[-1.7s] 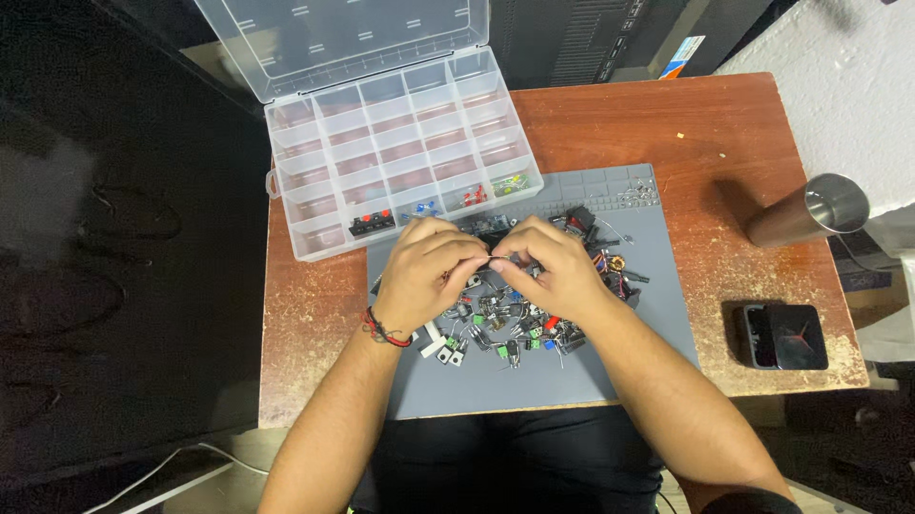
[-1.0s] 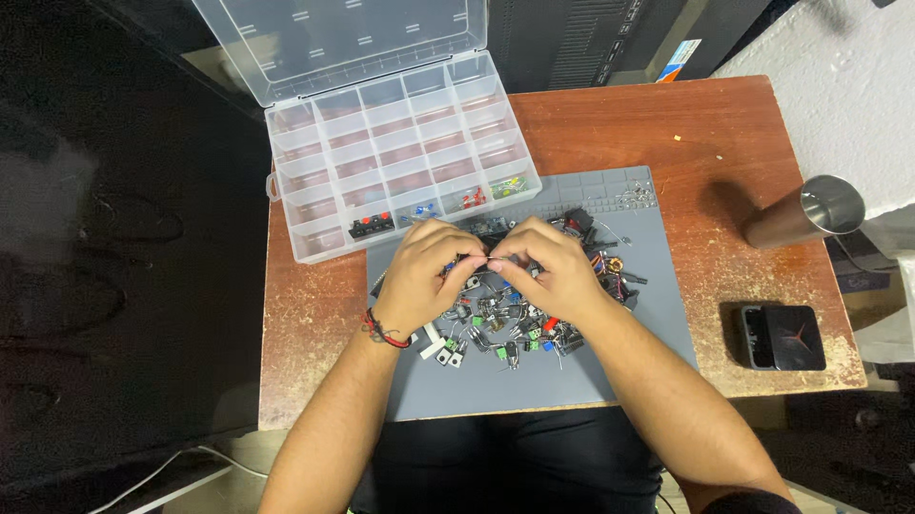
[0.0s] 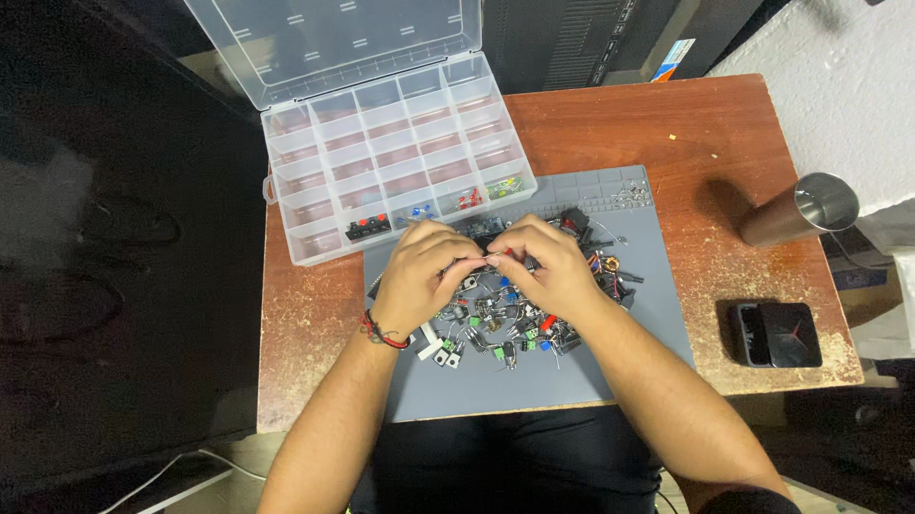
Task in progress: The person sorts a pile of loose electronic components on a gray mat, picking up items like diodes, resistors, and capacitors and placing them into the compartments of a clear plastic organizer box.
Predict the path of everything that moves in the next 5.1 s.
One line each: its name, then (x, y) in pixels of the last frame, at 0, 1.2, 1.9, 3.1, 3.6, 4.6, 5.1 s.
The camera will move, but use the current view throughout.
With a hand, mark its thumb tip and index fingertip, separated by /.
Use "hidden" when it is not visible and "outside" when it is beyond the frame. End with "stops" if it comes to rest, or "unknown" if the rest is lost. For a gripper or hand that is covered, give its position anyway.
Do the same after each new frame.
left hand: (479, 257)/(481, 258) (480, 254)/(482, 257) (474, 249)/(472, 251) (457, 239)/(462, 234) (458, 240)/(463, 234) (469, 256)/(475, 245) (489, 321)/(493, 303)
right hand: (491, 255)/(491, 250) (495, 248)/(493, 246) (492, 249)/(490, 247) (554, 197)/(572, 206) (492, 268)/(529, 278) (559, 200)/(570, 211) (549, 206)/(557, 215)

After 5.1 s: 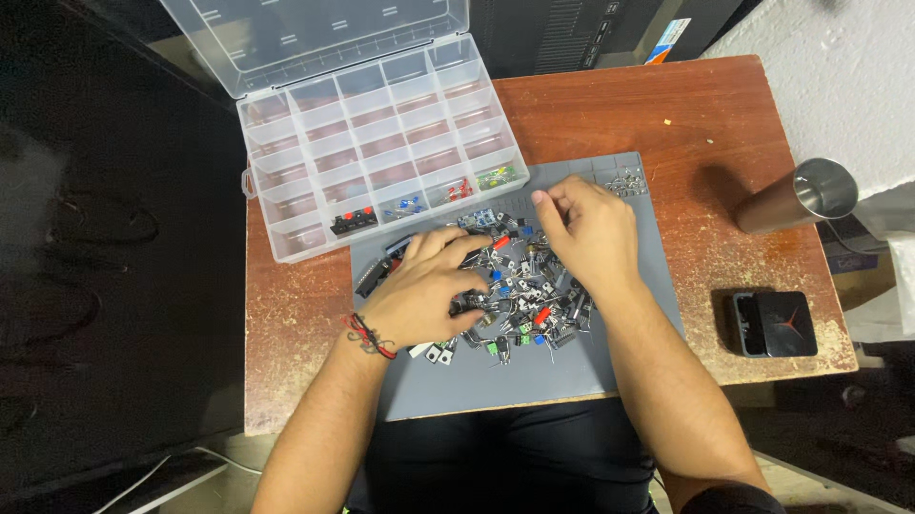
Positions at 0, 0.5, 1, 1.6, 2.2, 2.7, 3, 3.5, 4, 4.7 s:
small black and silver circuit board: hidden (484, 247) (483, 253) (482, 242) (478, 234) (478, 233) (480, 239) (477, 243) (475, 253) (477, 276)
left hand: (480, 316)/(484, 298) (477, 258)/(483, 249) (478, 259)/(482, 241) (476, 253)/(477, 234) (463, 247)/(469, 220) (470, 251)/(470, 223) (466, 246)/(469, 242) (468, 247)/(468, 237) (412, 236)/(441, 282) (433, 241)/(448, 286)
right hand: (540, 195)/(549, 205) (502, 239)/(499, 239) (494, 254)/(494, 251) (496, 239)/(489, 241) (496, 241)/(490, 223) (498, 235)/(488, 218) (497, 235)/(493, 236) (491, 241)/(491, 240) (482, 249)/(491, 257) (479, 255)/(493, 276)

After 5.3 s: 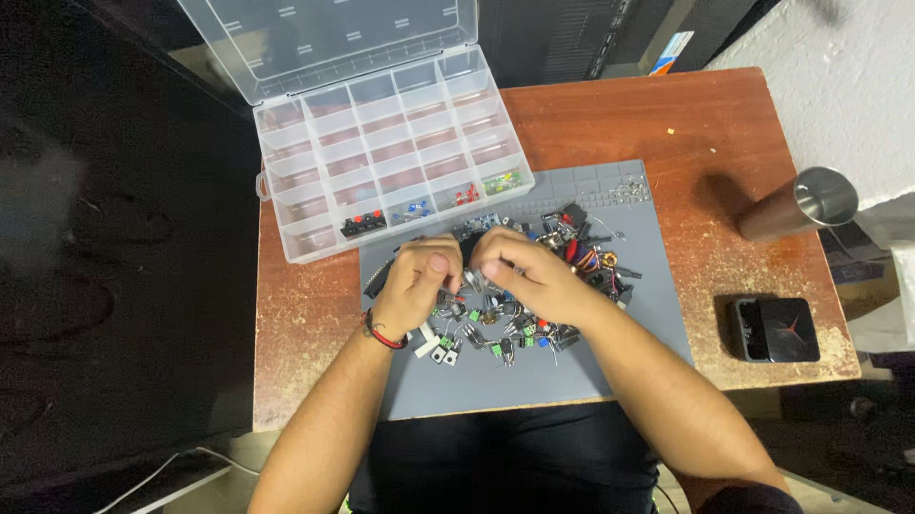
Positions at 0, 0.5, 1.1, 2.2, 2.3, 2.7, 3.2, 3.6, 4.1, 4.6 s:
small black and silver circuit board: (476, 278) (484, 273) (484, 268) (483, 255) (487, 273) (481, 258) (482, 245) (491, 218) (523, 168) (487, 145)
left hand: (443, 248)/(453, 293) (445, 248)/(454, 294) (449, 252)/(461, 295) (451, 253)/(464, 292) (450, 252)/(464, 293) (479, 258)/(470, 262) (476, 249)/(478, 243) (463, 238)/(464, 220) (441, 224)/(442, 220) (471, 251)/(466, 255)
right hand: (483, 258)/(488, 280) (487, 249)/(501, 272) (487, 249)/(500, 266) (488, 251)/(504, 264) (486, 254)/(503, 271) (483, 246)/(494, 256) (489, 247)/(489, 233) (502, 227)/(503, 213) (538, 193)/(532, 165) (501, 164)/(493, 140)

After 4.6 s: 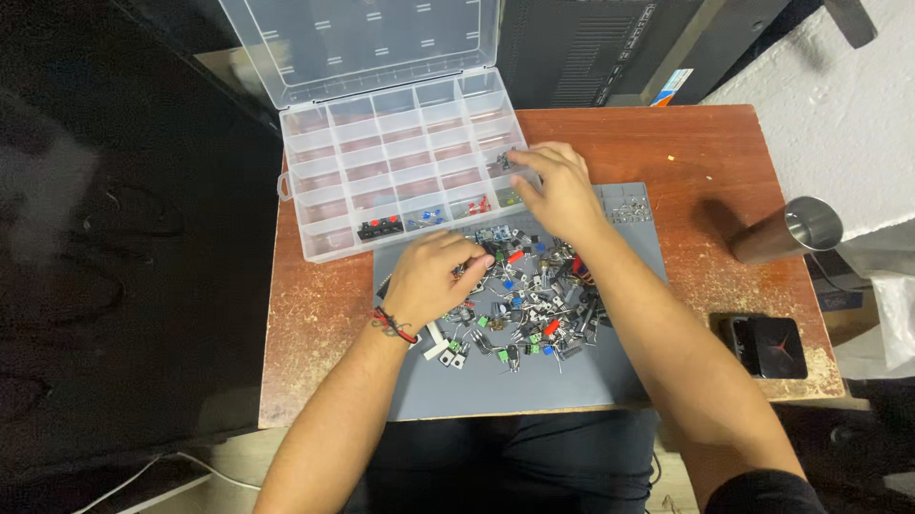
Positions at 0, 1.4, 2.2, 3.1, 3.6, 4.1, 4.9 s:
flat black rectangular module: (487, 256) (487, 256) (481, 260) (483, 251) (476, 240) (481, 236) (490, 246)
left hand: (487, 258)/(482, 262) (440, 250)/(445, 271) (478, 279)/(472, 248) (468, 247)/(465, 250) (463, 239)/(464, 236) (470, 242)/(473, 226) (484, 255)/(488, 236)
right hand: (515, 180)/(509, 157) (531, 229)/(525, 226) (524, 239)/(519, 235) (500, 252)/(495, 238) (514, 234)/(514, 231) (518, 238)/(510, 240) (504, 249)/(504, 245)

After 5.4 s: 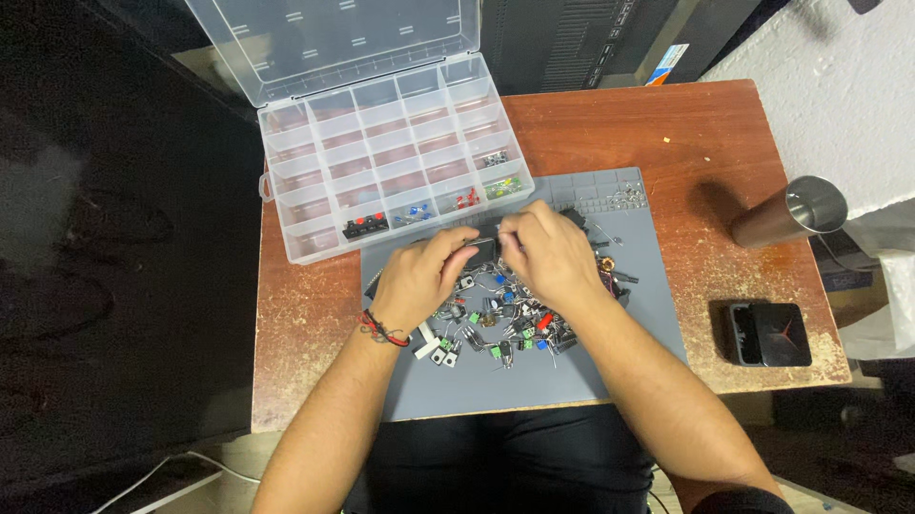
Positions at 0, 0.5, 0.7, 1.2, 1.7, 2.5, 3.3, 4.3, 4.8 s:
small blue circuit board: hidden (513, 228) (511, 230) (481, 248) (485, 247) (481, 243) (481, 249) (509, 197) (504, 155)
flat black rectangular module: (480, 248) (463, 232) (456, 217) (468, 222) (468, 221) (470, 223) hidden (458, 233) (460, 226)
left hand: (472, 252)/(474, 232) (442, 241)/(466, 244) (443, 235)/(461, 229) (477, 254)/(478, 236) (480, 258)/(475, 235) (476, 260)/(468, 228) (472, 251)/(479, 241) (458, 237)/(456, 223) (444, 229)/(454, 213)
right hand: (505, 234)/(509, 231) (511, 230)/(503, 223) (506, 239)/(507, 220) (494, 249)/(492, 247) (503, 245)/(499, 227) (494, 248)/(487, 225) (489, 252)/(484, 239) (530, 201)/(519, 192) (527, 158)/(525, 150)

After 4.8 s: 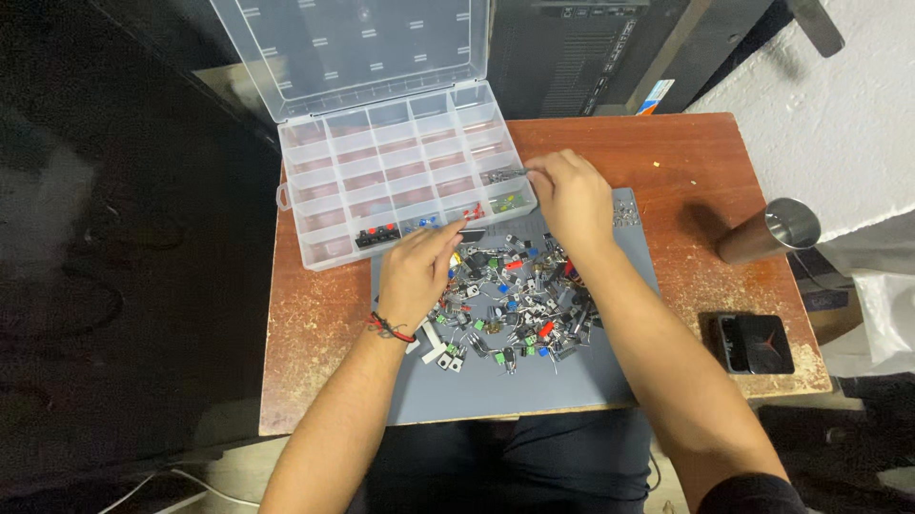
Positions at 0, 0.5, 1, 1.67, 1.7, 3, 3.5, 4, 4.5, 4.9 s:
flat black rectangular module: (470, 236) (473, 237) (479, 240) (485, 238) (485, 238) (485, 244) (482, 247) (488, 246) stops
left hand: (455, 237)/(465, 224) (454, 240)/(467, 224) (460, 240)/(467, 225) (459, 244)/(473, 224) (460, 244)/(473, 224) (465, 248)/(473, 238) (466, 248)/(465, 240) (475, 253)/(482, 244) stops
right hand: (532, 176)/(530, 169) (525, 173)/(520, 155) (483, 254)/(484, 222) (488, 249)/(484, 219) (488, 250)/(484, 220) (491, 251)/(488, 227) (485, 258)/(484, 234) (491, 248)/(493, 241) stops

